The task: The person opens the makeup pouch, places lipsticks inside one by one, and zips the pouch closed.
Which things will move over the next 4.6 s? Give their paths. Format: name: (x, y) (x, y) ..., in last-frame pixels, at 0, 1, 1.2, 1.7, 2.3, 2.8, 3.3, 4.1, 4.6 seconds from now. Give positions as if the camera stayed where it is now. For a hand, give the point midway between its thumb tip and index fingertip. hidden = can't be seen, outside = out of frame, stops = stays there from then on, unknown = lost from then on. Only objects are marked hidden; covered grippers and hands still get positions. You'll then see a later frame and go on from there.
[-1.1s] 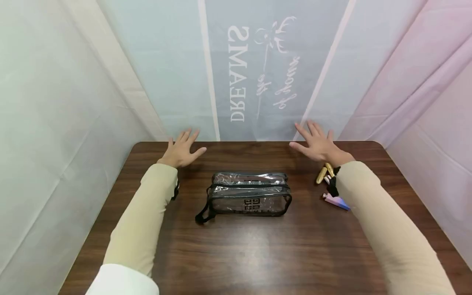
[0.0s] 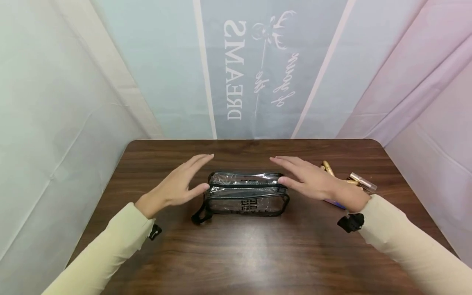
left hand: (213, 170) (220, 189) (219, 191) (217, 195) (221, 197) (219, 196) (218, 197) (222, 188) (224, 188)
right hand: (279, 170) (266, 188) (267, 188) (271, 186) (270, 188) (271, 188) (271, 187) (278, 187) (280, 188)

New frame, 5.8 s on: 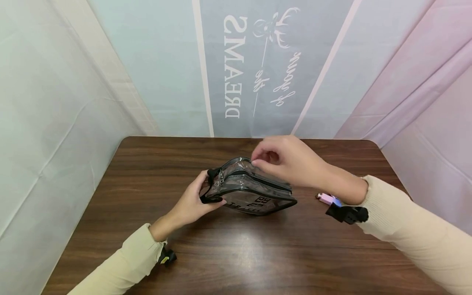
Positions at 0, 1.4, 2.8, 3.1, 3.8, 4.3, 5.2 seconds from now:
clear makeup pouch with black trim: (249, 188) (251, 194) (257, 192) stops
left hand: (226, 190) (228, 191) (236, 190) (234, 191) stops
right hand: (253, 166) (221, 188) (231, 182) (230, 183) (230, 183) (232, 183) (237, 180)

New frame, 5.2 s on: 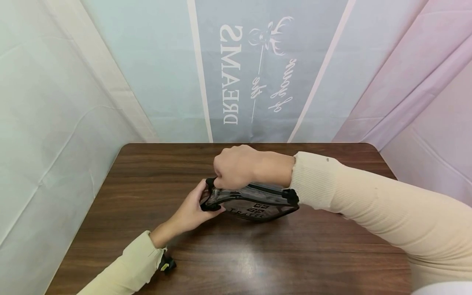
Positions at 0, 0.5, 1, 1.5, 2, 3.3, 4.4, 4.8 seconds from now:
left hand: (224, 199) (223, 199) (222, 201) (221, 202) (220, 200) (217, 202) (216, 199) (221, 190)
right hand: (227, 184) (229, 181) (237, 179) (244, 179) (247, 179) (250, 185) (236, 189) (235, 189)

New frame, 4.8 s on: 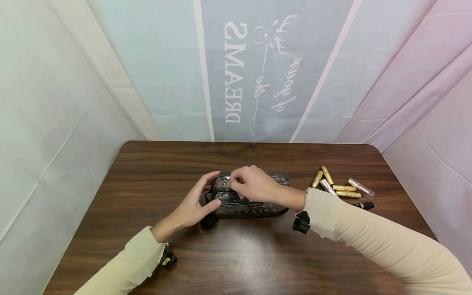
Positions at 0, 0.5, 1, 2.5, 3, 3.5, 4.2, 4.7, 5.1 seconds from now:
right hand: (237, 188) (237, 189) (238, 189) (250, 190) (255, 189) (262, 187) (270, 187) (272, 187) (278, 187)

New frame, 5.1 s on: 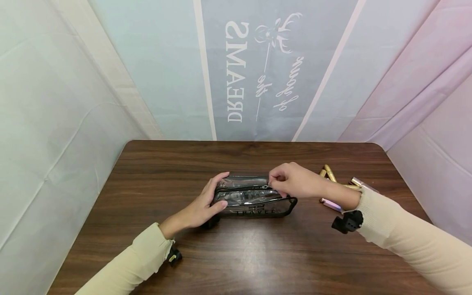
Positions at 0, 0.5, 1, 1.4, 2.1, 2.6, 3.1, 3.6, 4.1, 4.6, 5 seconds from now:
right hand: (280, 188) (288, 188) (297, 188) (304, 188) (310, 189) (311, 190) (312, 190) (311, 193) (306, 196) (303, 199) (299, 198)

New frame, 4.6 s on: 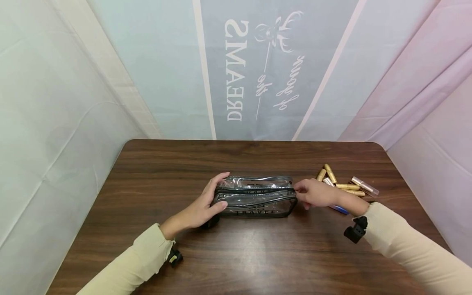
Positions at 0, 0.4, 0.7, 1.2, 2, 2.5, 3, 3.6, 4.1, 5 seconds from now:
right hand: (303, 199) (299, 199) (299, 198) (298, 198) (301, 201) (299, 201) (300, 200) (307, 195) (322, 200) (352, 211)

